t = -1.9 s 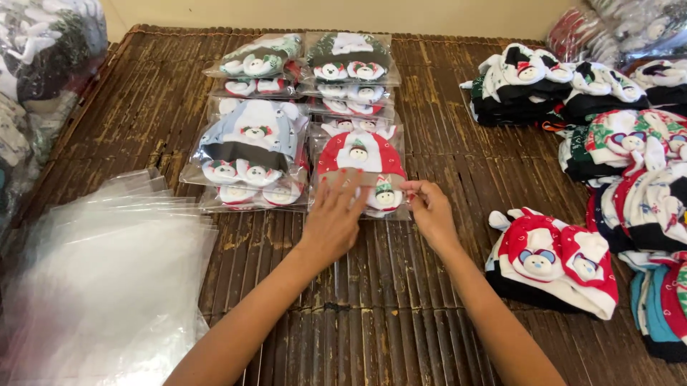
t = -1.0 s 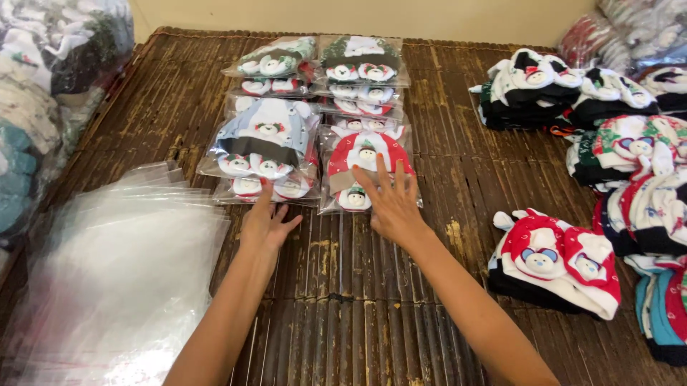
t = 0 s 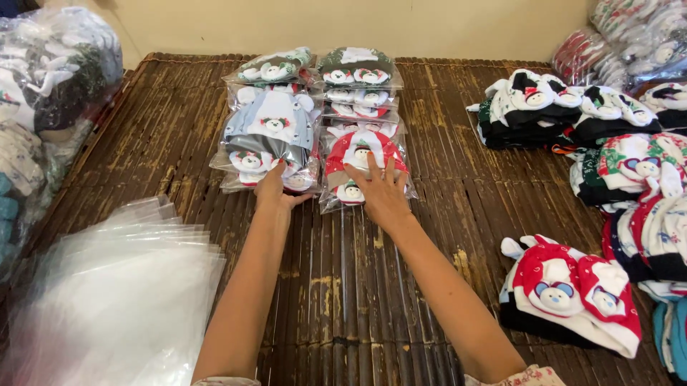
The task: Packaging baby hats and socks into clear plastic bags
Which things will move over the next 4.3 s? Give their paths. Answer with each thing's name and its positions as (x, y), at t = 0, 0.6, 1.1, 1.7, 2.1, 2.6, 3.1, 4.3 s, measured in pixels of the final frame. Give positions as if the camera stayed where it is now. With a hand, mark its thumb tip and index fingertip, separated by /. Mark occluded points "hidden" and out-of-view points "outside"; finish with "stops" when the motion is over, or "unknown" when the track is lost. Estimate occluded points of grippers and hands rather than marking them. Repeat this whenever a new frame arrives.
red and white baby hat: (574, 295) (574, 295) (574, 295) (576, 276) (560, 256) (393, 284) (391, 276) (392, 272)
red baby sock with mouse face: (552, 282) (552, 282) (552, 282) (548, 271) (469, 287) (374, 307) (374, 301) (374, 297)
red baby sock with mouse face: (605, 289) (605, 289) (605, 289) (609, 273) (523, 281) (413, 291) (410, 284) (464, 274)
left hand: (280, 160)/(276, 171) (282, 148)/(276, 162) (292, 178)/(277, 188) (340, 225)/(337, 216) (358, 250)/(375, 254) (370, 272)/(365, 248) (366, 272)/(350, 223) (354, 260)/(342, 230)
right hand: (375, 200)/(349, 166) (370, 193)/(349, 154) (404, 245)/(382, 209) (536, 296)/(533, 269) (570, 276)/(567, 245) (423, 285)/(413, 267) (407, 270)/(419, 252) (372, 315)/(366, 293)

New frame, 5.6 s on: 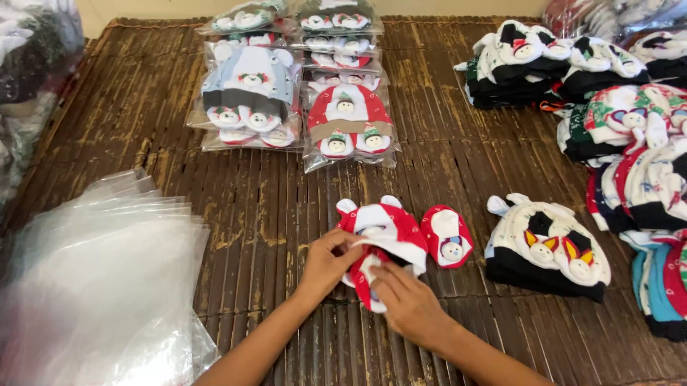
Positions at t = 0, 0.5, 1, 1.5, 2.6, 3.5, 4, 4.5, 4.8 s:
red baby sock with mouse face: (371, 281) (364, 292) (365, 289) (360, 288) (375, 301) (375, 301) (375, 301) (375, 301) (373, 289)
red baby sock with mouse face: (448, 237) (448, 237) (448, 237) (448, 237) (424, 257) (411, 299) (411, 302) (411, 294) (421, 304)
left hand: (362, 252)/(367, 242) (361, 250)/(371, 241) (366, 257)/(376, 247) (367, 259)/(379, 248) (374, 265)/(380, 262) (382, 287)/(398, 266) (373, 282)/(395, 265) (373, 278)/(386, 269) (359, 284)/(360, 263)
right hand: (389, 297)/(376, 280) (371, 314)/(367, 280) (370, 310)/(372, 281) (369, 301)/(364, 284) (429, 274)/(425, 250) (421, 315)/(418, 285) (425, 298)/(413, 281) (427, 298)/(419, 269) (402, 303)/(398, 285)

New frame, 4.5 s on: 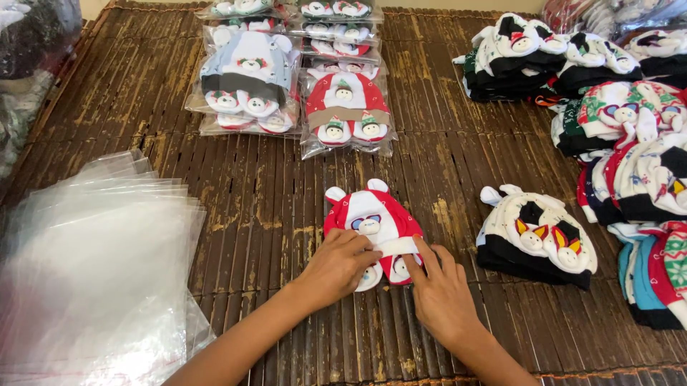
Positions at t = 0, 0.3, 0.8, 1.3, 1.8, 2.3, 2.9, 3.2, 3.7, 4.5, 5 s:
left hand: (365, 262)/(377, 253) (352, 268)/(353, 247) (340, 272)/(343, 263) (338, 264)/(343, 257) (353, 265)/(364, 248) (359, 270)/(360, 262) (398, 264)/(392, 232) (397, 268)/(398, 235) (396, 265)/(401, 235) (364, 229)/(364, 208) (304, 245)/(312, 223)
right hand: (417, 283)/(410, 255) (393, 286)/(389, 268) (368, 285)/(360, 270) (415, 254)/(401, 243) (405, 248)/(392, 240) (376, 247)/(375, 219) (353, 198)/(358, 196) (348, 190)/(351, 187) (348, 184)/(349, 174) (380, 229)/(372, 206) (413, 226)/(396, 223)

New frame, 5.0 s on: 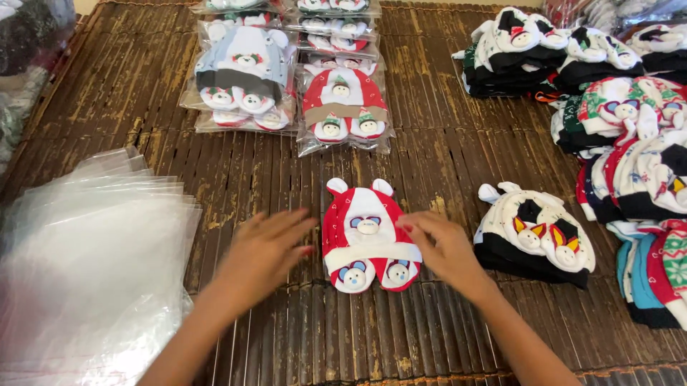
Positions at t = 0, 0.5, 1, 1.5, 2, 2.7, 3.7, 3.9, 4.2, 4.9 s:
red and white baby hat: (368, 226) (365, 224) (368, 234) (368, 234) (368, 234) (375, 234) (379, 268) (380, 269) (381, 268) (387, 266)
red baby sock with mouse face: (353, 276) (353, 276) (353, 276) (353, 276) (353, 276) (353, 276) (368, 323) stops
red baby sock with mouse face: (398, 273) (398, 273) (398, 273) (398, 273) (398, 273) (398, 273) (414, 317) (417, 314) (416, 312) (414, 308)
clear plastic bag: hidden (113, 271) (98, 258) (334, 166) (343, 185) (340, 182) (324, 199) (325, 202) (317, 197) (314, 195)
left hand: (302, 247)/(310, 224) (98, 291)/(96, 292) (77, 257)/(72, 250) (330, 208)/(317, 176) (337, 220)/(340, 219) (354, 234)/(351, 228) (359, 248)/(360, 234) (359, 245)/(361, 235) (359, 237)/(364, 231) (375, 237)/(389, 222)
right hand: (413, 227)/(396, 224) (400, 254)/(393, 248) (406, 254)/(395, 245) (354, 227)/(352, 232) (421, 204)/(399, 215) (372, 239)/(378, 224) (395, 274)/(390, 244) (388, 264)/(409, 222) (359, 285)/(356, 243) (359, 285)/(363, 264)

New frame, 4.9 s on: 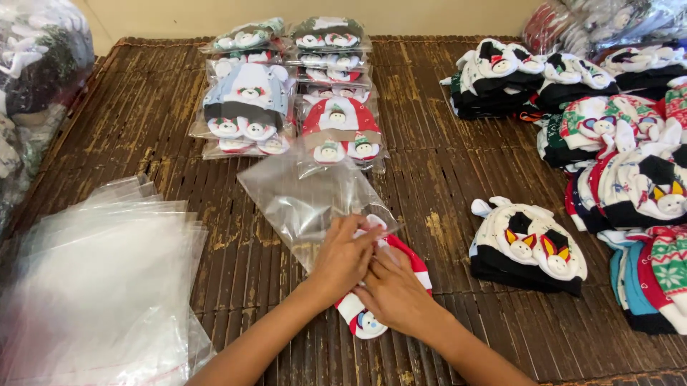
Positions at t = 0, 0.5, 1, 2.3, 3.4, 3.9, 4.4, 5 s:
red and white baby hat: (381, 266) (377, 266) (376, 269) (354, 242) (357, 248) (363, 256) (367, 259) (356, 225)
red baby sock with mouse face: (367, 323) (370, 319) (369, 323) (380, 284) hidden hidden hidden (348, 269)
red baby sock with mouse face: (410, 309) (409, 307) (409, 311) (394, 246) hidden hidden hidden hidden
clear plastic bag: (313, 206) (317, 197) (314, 196) (301, 218) (334, 237) (356, 246) (361, 253) (359, 242)
left hand: (371, 244)/(384, 230) (343, 239)/(341, 232) (336, 231)/(333, 223) (366, 248)/(367, 216) (406, 281)/(408, 242) (404, 312)/(419, 279) (386, 318)/(409, 288) (405, 322)/(412, 290)
right hand: (357, 291)/(361, 271) (405, 283)/(421, 261) (403, 287)/(419, 264) (379, 263)/(383, 237) (397, 273)/(388, 264) (397, 300)/(386, 301) (384, 338)/(380, 318) (372, 301)/(367, 268)

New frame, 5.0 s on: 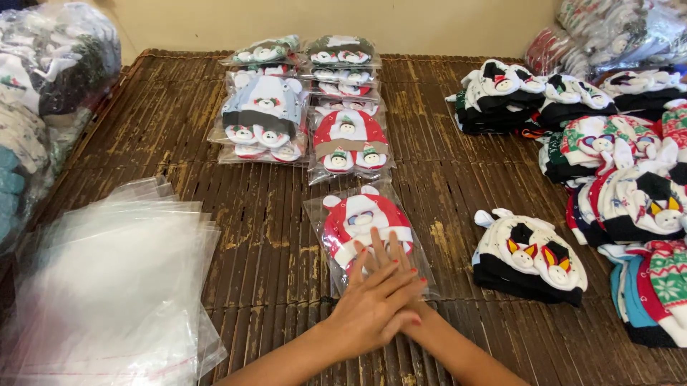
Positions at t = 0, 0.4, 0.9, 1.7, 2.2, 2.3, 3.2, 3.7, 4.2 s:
red and white baby hat: (365, 225) (364, 222) (364, 220) (365, 213) (364, 220) (362, 222) (362, 111) (349, 105) (348, 108)
red baby sock with mouse face: (355, 268) (361, 263) (351, 260) (348, 236) (344, 256) (342, 258) (346, 147) (335, 134) (335, 136)
red baby sock with mouse face: hidden (394, 251) (388, 256) (387, 236) (381, 258) (378, 261) (378, 147) (364, 134) (364, 137)
clear plastic bag: (367, 241) (368, 254) (368, 251) (366, 225) (363, 233) (362, 234) (362, 123) (349, 115) (348, 116)
left hand: (410, 318)/(418, 287) (327, 280)/(328, 289) (318, 274)/(318, 271) (309, 253)/(314, 250) (318, 264)/(311, 269) (311, 254)/(303, 256) (318, 145)/(323, 130) (314, 136)/(317, 129) (331, 191)/(337, 176)
right hand: (378, 301)/(374, 268) (459, 307)/(450, 312) (429, 264)/(426, 267) (428, 252)/(423, 254) (417, 262)/(416, 258) (412, 259)/(414, 248) (410, 144)/(400, 132) (389, 136)/(383, 121) (503, 210)/(494, 190)

